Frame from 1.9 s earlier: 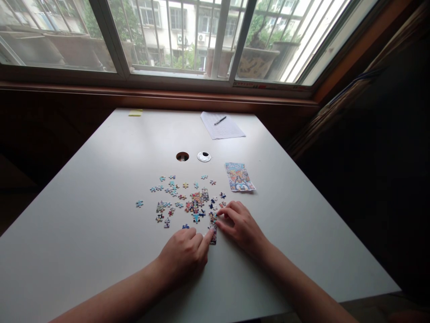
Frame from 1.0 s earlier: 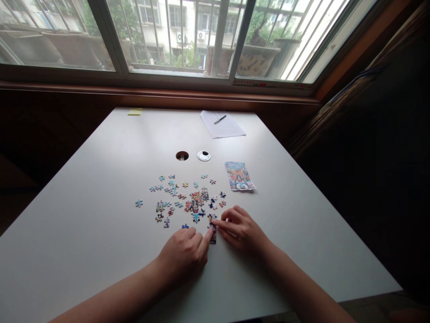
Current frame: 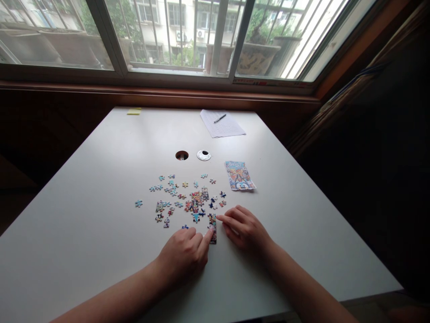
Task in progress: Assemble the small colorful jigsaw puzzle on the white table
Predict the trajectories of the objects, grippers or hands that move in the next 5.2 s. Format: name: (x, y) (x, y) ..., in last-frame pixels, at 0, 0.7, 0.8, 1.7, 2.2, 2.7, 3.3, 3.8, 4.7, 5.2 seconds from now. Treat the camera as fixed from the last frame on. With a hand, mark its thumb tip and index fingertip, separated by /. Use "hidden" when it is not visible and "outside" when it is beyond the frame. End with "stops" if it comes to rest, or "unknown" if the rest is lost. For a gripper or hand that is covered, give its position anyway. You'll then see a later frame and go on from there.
left hand: (204, 246)/(215, 230) (200, 240)/(209, 229) (192, 228)/(199, 222) (184, 217)/(190, 216) (186, 219)/(190, 218) (187, 221)/(189, 222) (187, 222)/(184, 229) (188, 223)/(185, 229) (193, 230)/(193, 233) (202, 241)/(206, 237)

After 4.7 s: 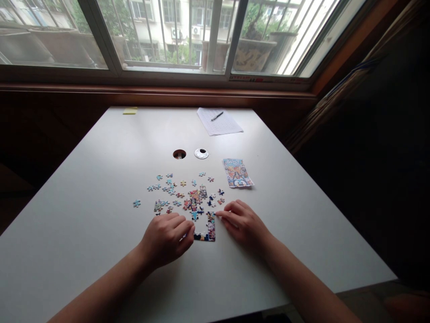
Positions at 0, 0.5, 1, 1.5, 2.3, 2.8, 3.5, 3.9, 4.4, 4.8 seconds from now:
left hand: (192, 228)/(192, 231) (201, 239)/(205, 234) (204, 238)/(212, 225) stops
right hand: (224, 220)/(216, 214) (224, 220)/(216, 215) (224, 218)/(214, 212) (218, 218)/(212, 214) (218, 218)/(214, 214) (219, 217)/(214, 213) (215, 213)/(215, 216) (215, 214)/(214, 216) (215, 211)/(214, 214) (215, 210)/(214, 214)

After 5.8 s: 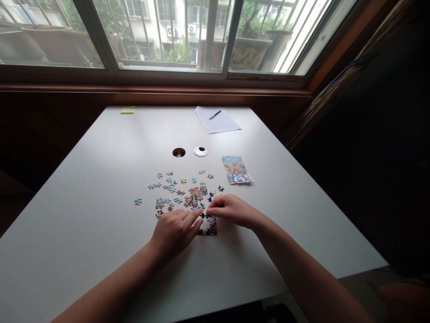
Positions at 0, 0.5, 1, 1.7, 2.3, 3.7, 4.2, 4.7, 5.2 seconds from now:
left hand: (200, 221)/(202, 212) (200, 219)/(202, 213) (202, 218)/(202, 211) (201, 219)/(203, 213) (203, 219)/(204, 214) (199, 219)/(202, 213) (193, 214)/(195, 215) (191, 211)/(186, 217) (187, 208)/(185, 213)
right hand: (207, 212)/(208, 216) (215, 205)/(214, 207) (223, 214)/(220, 217) (219, 222)/(212, 214) (217, 225)/(210, 216) (220, 223)/(212, 214) (228, 212)/(220, 209) (228, 211)/(222, 209) (225, 216)/(219, 214)

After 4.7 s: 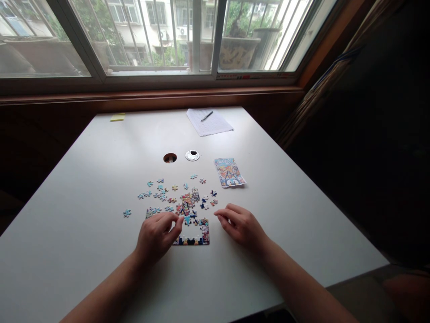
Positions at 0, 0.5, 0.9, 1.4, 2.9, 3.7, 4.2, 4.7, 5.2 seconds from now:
left hand: (181, 220)/(177, 228) (177, 218)/(175, 223) (176, 221)/(177, 226) (181, 226)/(176, 233) (182, 227)/(189, 220) (182, 227)/(189, 220) (180, 225)/(188, 219) (175, 218)/(181, 216) (172, 214)/(168, 226)
right hand: (221, 218)/(215, 216) (218, 222)/(212, 221) (217, 226)/(207, 222) (216, 226)/(206, 221) (207, 227)/(204, 219) (208, 228)/(205, 220) (218, 214)/(212, 212) (230, 202)/(224, 198) (240, 196)/(236, 191)

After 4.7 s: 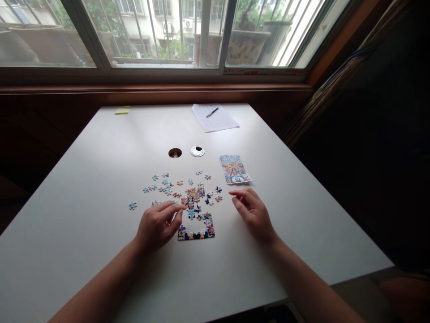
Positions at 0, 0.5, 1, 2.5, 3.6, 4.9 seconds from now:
left hand: (180, 212)/(186, 211) (178, 209)/(174, 219) (175, 206)/(167, 220) (174, 204)/(165, 219) (173, 205)/(165, 221) (108, 180)/(111, 190)
right hand: (236, 199)/(230, 194) (246, 193)/(242, 188) (248, 192)/(246, 185) (247, 195)/(241, 193) (243, 195)/(238, 194) (243, 196)/(237, 194)

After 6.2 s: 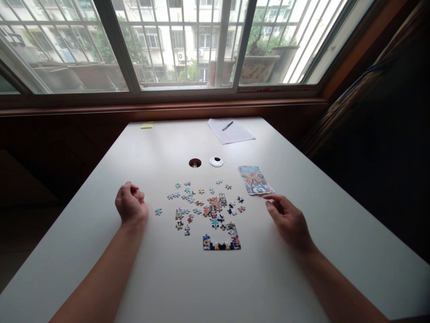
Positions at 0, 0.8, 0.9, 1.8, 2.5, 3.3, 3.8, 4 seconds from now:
right hand: (268, 204)/(265, 200) (262, 204)/(256, 200) (260, 204)/(255, 201) (251, 183)/(247, 179) (248, 185)/(243, 182) (250, 183)/(245, 180) (251, 182)/(245, 179) (246, 184)/(241, 181)

